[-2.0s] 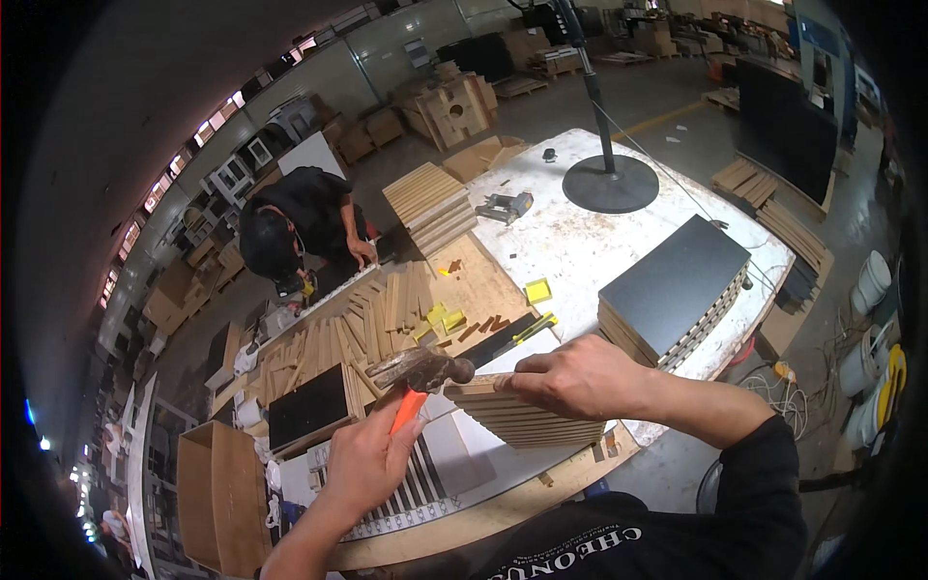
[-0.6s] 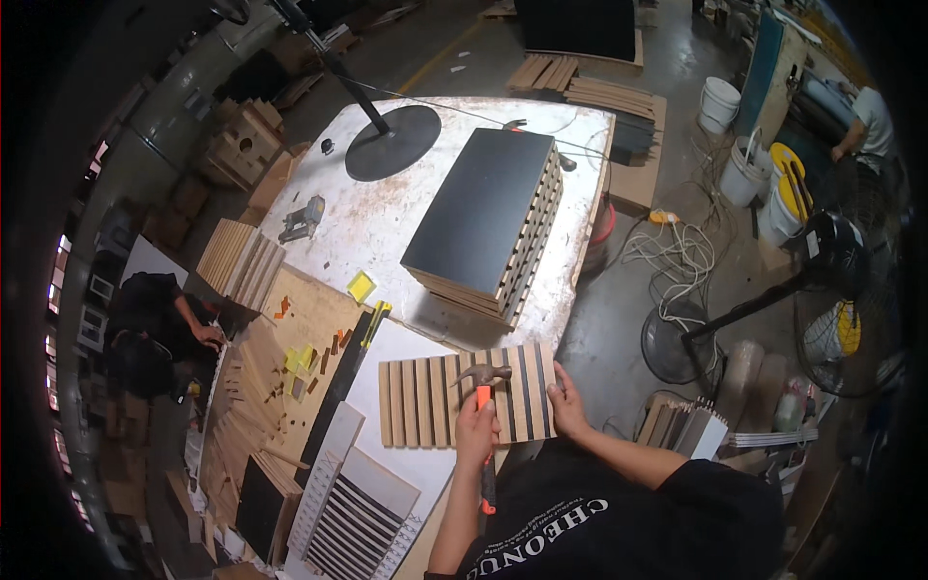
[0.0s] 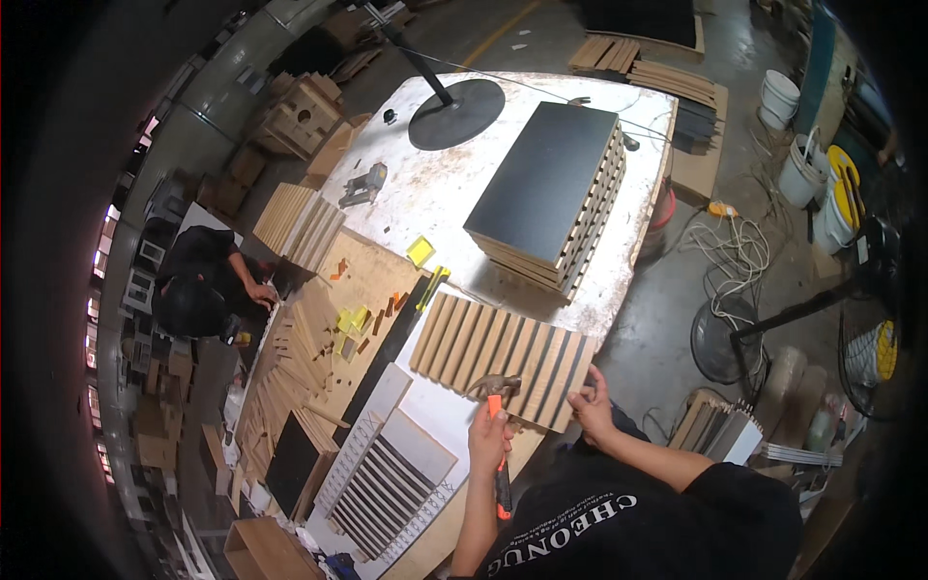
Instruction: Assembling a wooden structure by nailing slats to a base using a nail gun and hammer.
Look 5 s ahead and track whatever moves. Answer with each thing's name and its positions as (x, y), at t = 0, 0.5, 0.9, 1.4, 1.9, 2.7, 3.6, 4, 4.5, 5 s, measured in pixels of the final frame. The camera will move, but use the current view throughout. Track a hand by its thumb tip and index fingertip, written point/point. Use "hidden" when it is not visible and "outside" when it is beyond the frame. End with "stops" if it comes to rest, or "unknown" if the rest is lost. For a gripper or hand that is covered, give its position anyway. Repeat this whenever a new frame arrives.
claw hammer with orange handle: (497, 432) (484, 442) (490, 425) (492, 422) (413, 471) (419, 465) stops
black panel with wooden slats: (502, 360) (449, 352) (449, 353) (449, 350) (449, 355) (467, 383) (464, 295) (490, 287) (438, 306) (482, 372)
left hand: (502, 410)/(501, 399) (488, 423)/(486, 409) (496, 417)/(482, 398) (503, 415)/(491, 397) (419, 454)/(397, 448) (452, 457)/(468, 451) (408, 376)/(435, 356) (413, 354)/(445, 331) (401, 407)/(413, 378) (498, 446)/(486, 444)
right hand: (570, 396)/(591, 367) (526, 358)/(529, 334) (521, 370)/(514, 354) (524, 369)/(519, 353) (527, 365)/(525, 355) (503, 382)/(491, 391) (519, 215)/(529, 130) (580, 184)/(548, 132) (449, 255)/(459, 214) (484, 332)/(483, 305)

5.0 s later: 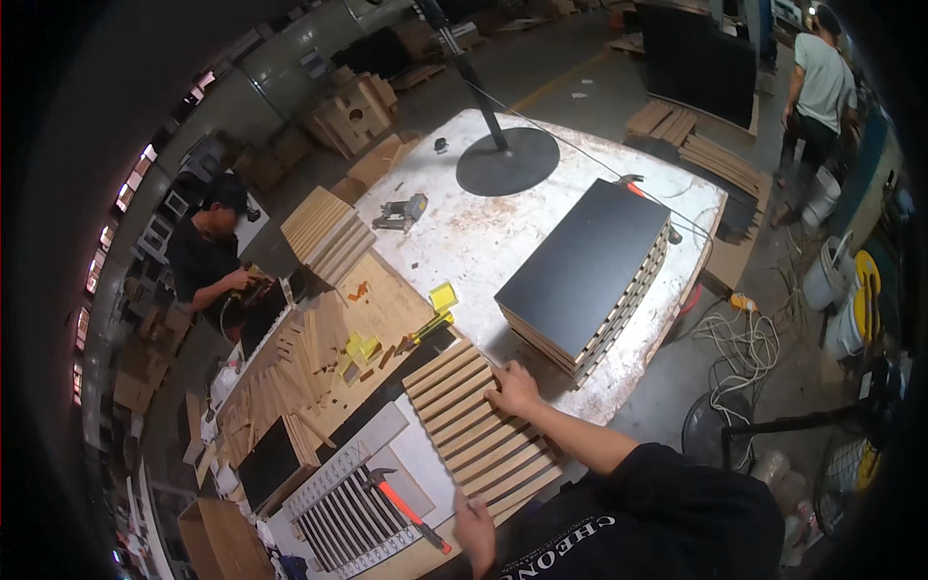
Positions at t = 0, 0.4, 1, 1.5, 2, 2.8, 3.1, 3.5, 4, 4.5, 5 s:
claw hammer with orange handle: (405, 509) (400, 506) (406, 453) (408, 443) (412, 457) (438, 411) (445, 415) (449, 406) (360, 495) stops
black panel with wooden slats: (478, 431) (484, 430) (487, 429) (487, 426) (481, 425) (484, 434) (481, 436) (482, 432) (476, 437) (443, 439) (386, 458)
left hand: (477, 501)/(465, 496) (402, 506)/(385, 506) (402, 451)/(411, 445) (412, 437)/(404, 427) (403, 452)/(395, 439) (436, 407)/(419, 383) (440, 410)/(427, 386) (452, 401)/(440, 381) (431, 446)/(418, 451) (395, 467)/(394, 450) (371, 491)/(370, 456)
right hand: (490, 394)/(495, 367) (502, 401)/(502, 380) (478, 370)/(482, 347) (482, 369)/(488, 353) (487, 394)/(493, 364) (480, 396)/(480, 376) (478, 396)/(478, 374) (479, 394)/(480, 372) (494, 421)/(498, 393) (461, 424)/(460, 385) (426, 455)/(412, 424)

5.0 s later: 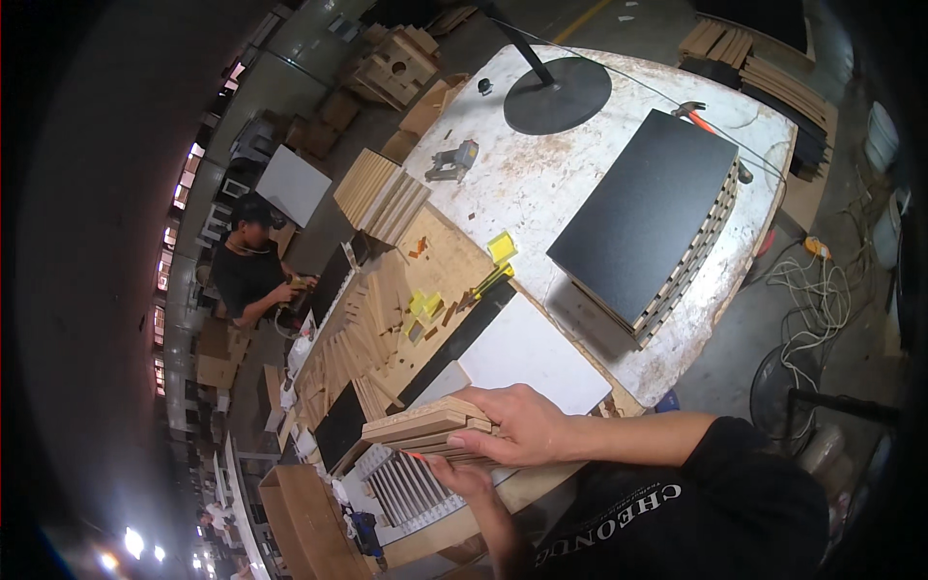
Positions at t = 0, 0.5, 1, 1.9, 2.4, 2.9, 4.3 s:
black panel with wooden slats: (432, 432) (428, 437) (430, 453) (501, 412) (486, 421) (481, 424) (538, 504)
left hand: (424, 460)/(425, 424) (431, 463)/(429, 428) (422, 470)/(427, 433) (428, 483)/(409, 436) (401, 462)/(396, 431) (388, 460)/(387, 433) (538, 434)/(561, 431)
right hand: (460, 440)/(449, 406) (453, 449)/(444, 415) (461, 466)/(436, 431) (554, 407)/(556, 368) (531, 398)/(525, 366) (519, 409)/(516, 387) (566, 481)/(534, 465)

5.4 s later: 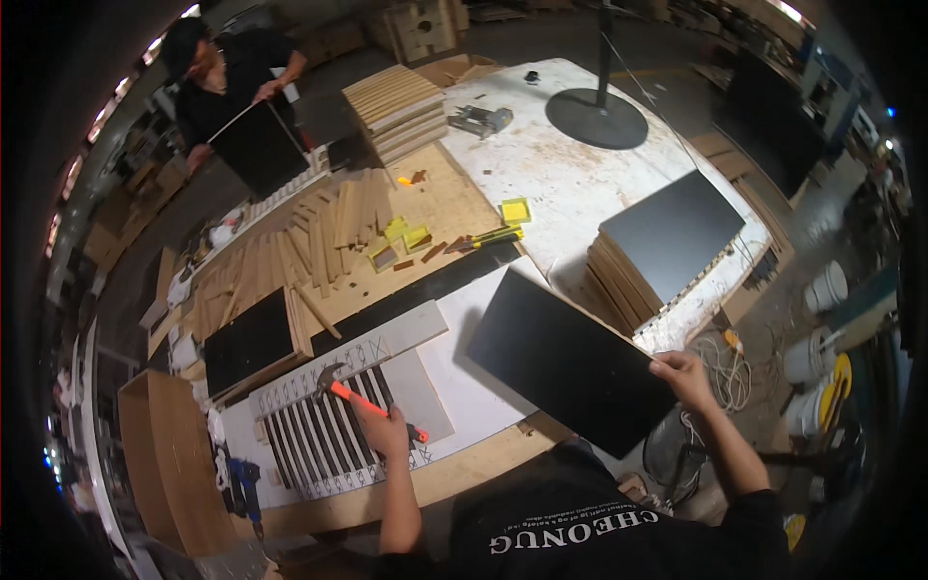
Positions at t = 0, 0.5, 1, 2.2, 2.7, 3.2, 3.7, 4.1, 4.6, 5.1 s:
claw hammer with orange handle: (368, 406) (398, 411) (525, 401) (539, 395) (520, 408) (477, 417) (371, 442) stops
black panel with wooden slats: (571, 362) (510, 331) (501, 339) (506, 339) (498, 341) (498, 346) (530, 319) (554, 320) (501, 336) (498, 335)
blue pneumatic nail gun: (245, 486) (245, 486) hidden hidden hidden hidden (228, 490) (231, 474) (410, 447) (640, 344)
left hand: (392, 407)/(350, 395) (397, 442)/(367, 402) (478, 426)/(476, 386) (505, 416)/(508, 385) (506, 427)/(500, 395) (473, 434)/(459, 406) (278, 477)/(250, 465) (268, 475)/(241, 460) (337, 462)/(316, 430) (530, 385)/(516, 374)
right hand: (652, 367)/(651, 363) (570, 364)/(569, 365) (566, 361)/(568, 356) (562, 384)/(582, 368) (557, 388)/(574, 375) (559, 386)/(564, 370) (598, 357)/(594, 342) (623, 358)/(616, 347) (566, 379)/(569, 367) (561, 385)/(563, 376)

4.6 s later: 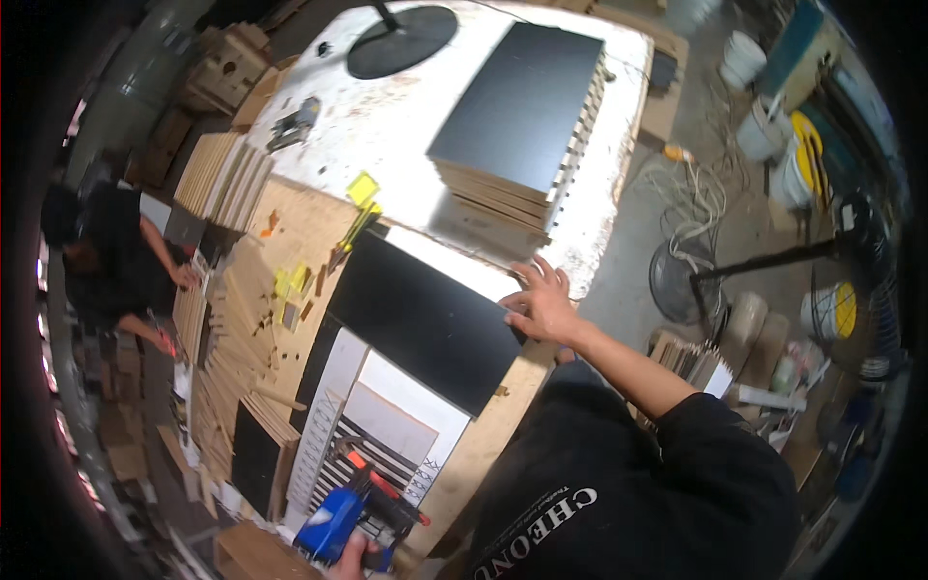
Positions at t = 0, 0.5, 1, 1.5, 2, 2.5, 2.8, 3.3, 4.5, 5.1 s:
black panel with wooden slats: (426, 320) (416, 327) (412, 335) (413, 333) (423, 323) (402, 311) (402, 311) (402, 311) (402, 311) (434, 326)
blue pneumatic nail gun: (352, 529) (451, 357) (445, 364) (450, 359) (438, 357) (430, 343) (433, 392) (422, 435) (359, 501) (404, 455)
left hand: (358, 535)/(329, 517) (463, 368)/(446, 364) (457, 374)/(441, 369) (463, 367)/(448, 367) (455, 363)/(436, 360) (349, 432)/(325, 393) (437, 443)/(388, 421) (443, 533)/(397, 531) (353, 532)/(346, 507) (423, 475)/(404, 465)
right hand: (512, 320)/(508, 306) (506, 335)/(504, 323) (504, 337)/(504, 309) (506, 339)/(506, 311) (506, 330)/(512, 303) (417, 426)/(414, 387) (458, 431)/(452, 422) (468, 438)/(470, 450) (387, 546)/(376, 523) (529, 355)/(536, 334)

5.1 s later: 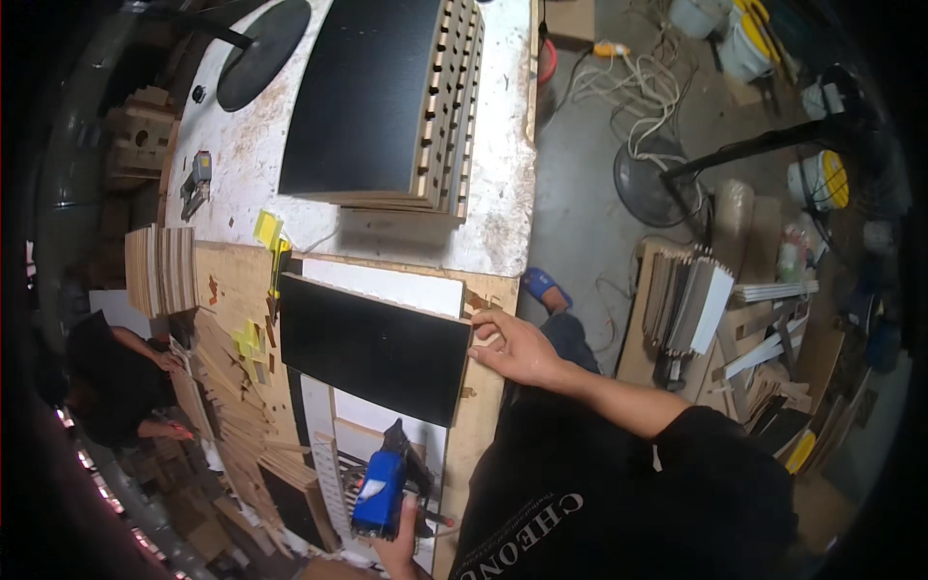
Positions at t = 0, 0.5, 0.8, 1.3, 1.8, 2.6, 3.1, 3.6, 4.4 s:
black panel with wooden slats: (374, 348) (366, 352) (366, 356) (368, 358) (365, 350) (361, 358) (364, 351) (373, 364) (396, 386)
blue pneumatic nail gun: (389, 486) (407, 419) (404, 404) (406, 401) (407, 408) (411, 431) (423, 434) (386, 451) (341, 442)
left hand: (410, 501)/(395, 493) (425, 428)/(408, 426) (419, 415)/(406, 414) (422, 408)/(407, 409) (425, 415)/(407, 420) (430, 437)/(420, 444) (443, 436)/(433, 447) (402, 454)/(391, 461) (352, 449)/(341, 451)
right hand: (475, 354)/(480, 324) (462, 349)/(462, 342) (463, 349)/(462, 342) (465, 349)/(464, 342) (465, 351)/(464, 337) (380, 329)/(381, 318) (400, 334)/(395, 319) (310, 303)/(315, 277) (347, 325)/(329, 305)

